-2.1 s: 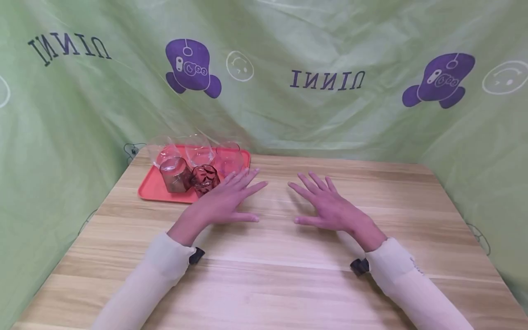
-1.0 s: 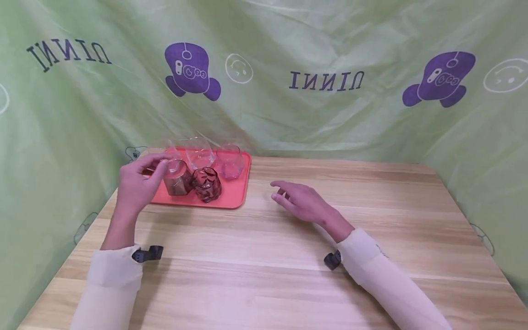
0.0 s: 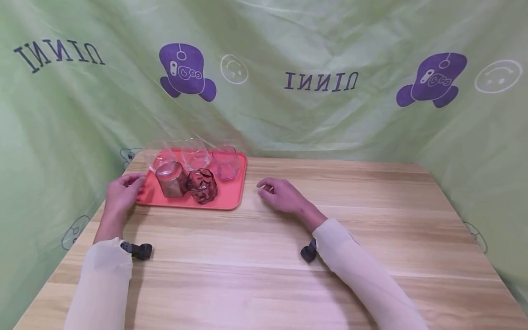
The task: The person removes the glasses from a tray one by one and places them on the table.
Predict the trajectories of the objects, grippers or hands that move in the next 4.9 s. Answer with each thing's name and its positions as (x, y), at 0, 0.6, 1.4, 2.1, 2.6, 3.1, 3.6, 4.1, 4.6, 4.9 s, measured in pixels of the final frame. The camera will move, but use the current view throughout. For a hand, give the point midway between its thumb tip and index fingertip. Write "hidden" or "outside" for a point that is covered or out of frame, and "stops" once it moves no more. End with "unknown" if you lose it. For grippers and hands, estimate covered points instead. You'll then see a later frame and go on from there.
red plastic tray: (191, 180) (191, 180) (191, 180) (192, 179) (194, 181) (205, 184) (221, 186) (239, 186) (251, 184) (253, 184)
pink tinted glass: (226, 164) (226, 164) (226, 163) (227, 163) (229, 164) (240, 167) (255, 169) (273, 169) (286, 169) (288, 168)
dark dimpled glass: (202, 186) (202, 186) (202, 185) (202, 185) (205, 187) (218, 190) (234, 194) (253, 194) (267, 192) (269, 191)
smoky grey faceted glass: (172, 180) (172, 180) (172, 179) (172, 179) (175, 180) (187, 184) (205, 187) (224, 188) (238, 186) (240, 185)
clear faceted glass: (159, 159) (159, 159) (160, 158) (160, 158) (161, 159) (172, 162) (187, 164) (205, 165) (218, 163) (220, 162)
clear faceted glass: (195, 156) (195, 156) (195, 154) (195, 155) (198, 155) (208, 158) (222, 161) (240, 161) (253, 160) (255, 159)
left hand: (142, 177) (139, 176) (140, 179) (139, 180) (142, 182) (154, 186) (170, 191) (187, 190) (201, 187) (203, 187)
right hand: (257, 190) (249, 187) (242, 186) (242, 186) (245, 187) (256, 191) (272, 193) (289, 195) (303, 193) (304, 192)

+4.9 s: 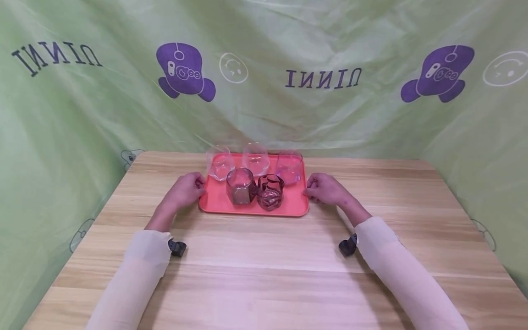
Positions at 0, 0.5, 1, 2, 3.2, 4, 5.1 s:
pink tinted glass: (290, 168) (289, 167) (289, 167) (289, 167) (290, 166) (306, 163) (373, 170)
left hand: (204, 189) (210, 187) (216, 195) stops
right hand: (307, 192) (308, 183) (303, 168) (292, 163) (292, 165) (309, 162) (383, 166)

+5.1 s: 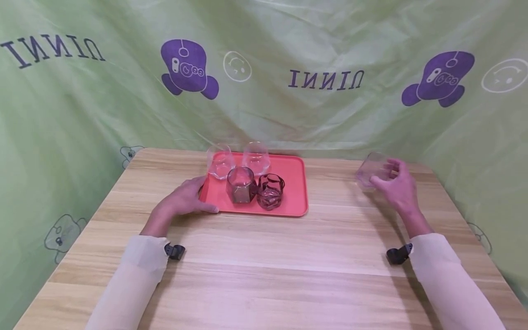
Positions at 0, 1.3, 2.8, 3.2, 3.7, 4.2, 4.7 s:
pink tinted glass: (373, 171) (394, 174) stops
right hand: (383, 168) (403, 171) (345, 169) (305, 178) (277, 185) (271, 184) (268, 186)

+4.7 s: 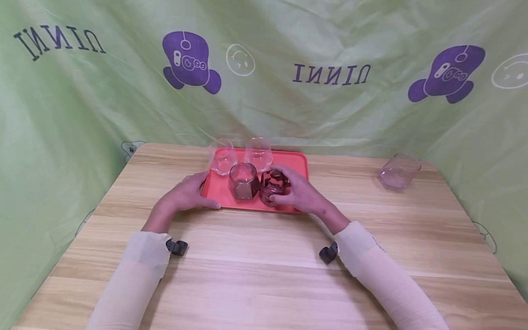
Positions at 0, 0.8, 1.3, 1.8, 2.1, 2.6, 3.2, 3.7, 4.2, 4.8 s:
dark dimpled glass: (274, 187) (274, 187) (277, 185) (291, 179) (307, 175) (336, 171) (355, 167) (359, 167) stops
right hand: (270, 183) (270, 183) (274, 180) (290, 173) (306, 169) (338, 163) (360, 158) (365, 158) stops

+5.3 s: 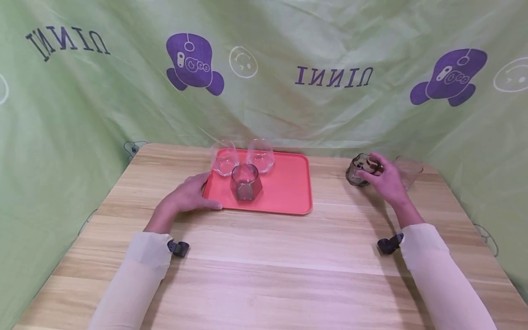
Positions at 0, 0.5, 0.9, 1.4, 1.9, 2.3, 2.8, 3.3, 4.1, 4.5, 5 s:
smoky grey faceted glass: (246, 182) (246, 182) (246, 182) (246, 182) (246, 182) (246, 182) (246, 183) (246, 182) (246, 182) (247, 182) (261, 176)
right hand: (366, 162) (367, 159) (354, 155) (306, 165) (271, 177) (254, 180) (247, 178) (247, 177) (244, 178) (245, 178) (262, 172)

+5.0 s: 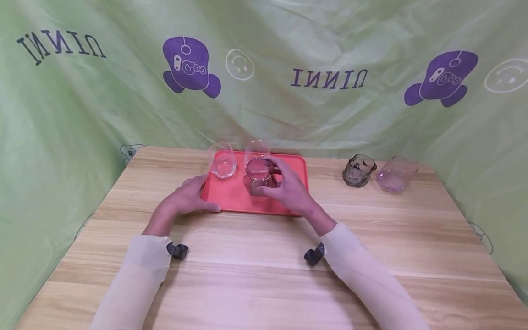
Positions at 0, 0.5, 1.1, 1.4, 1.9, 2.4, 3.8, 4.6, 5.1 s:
smoky grey faceted glass: (259, 178) (293, 173) (319, 165) stops
right hand: (260, 174) (299, 169) (324, 161) (327, 159) (326, 159) (326, 159) (328, 150) (279, 154) (267, 155)

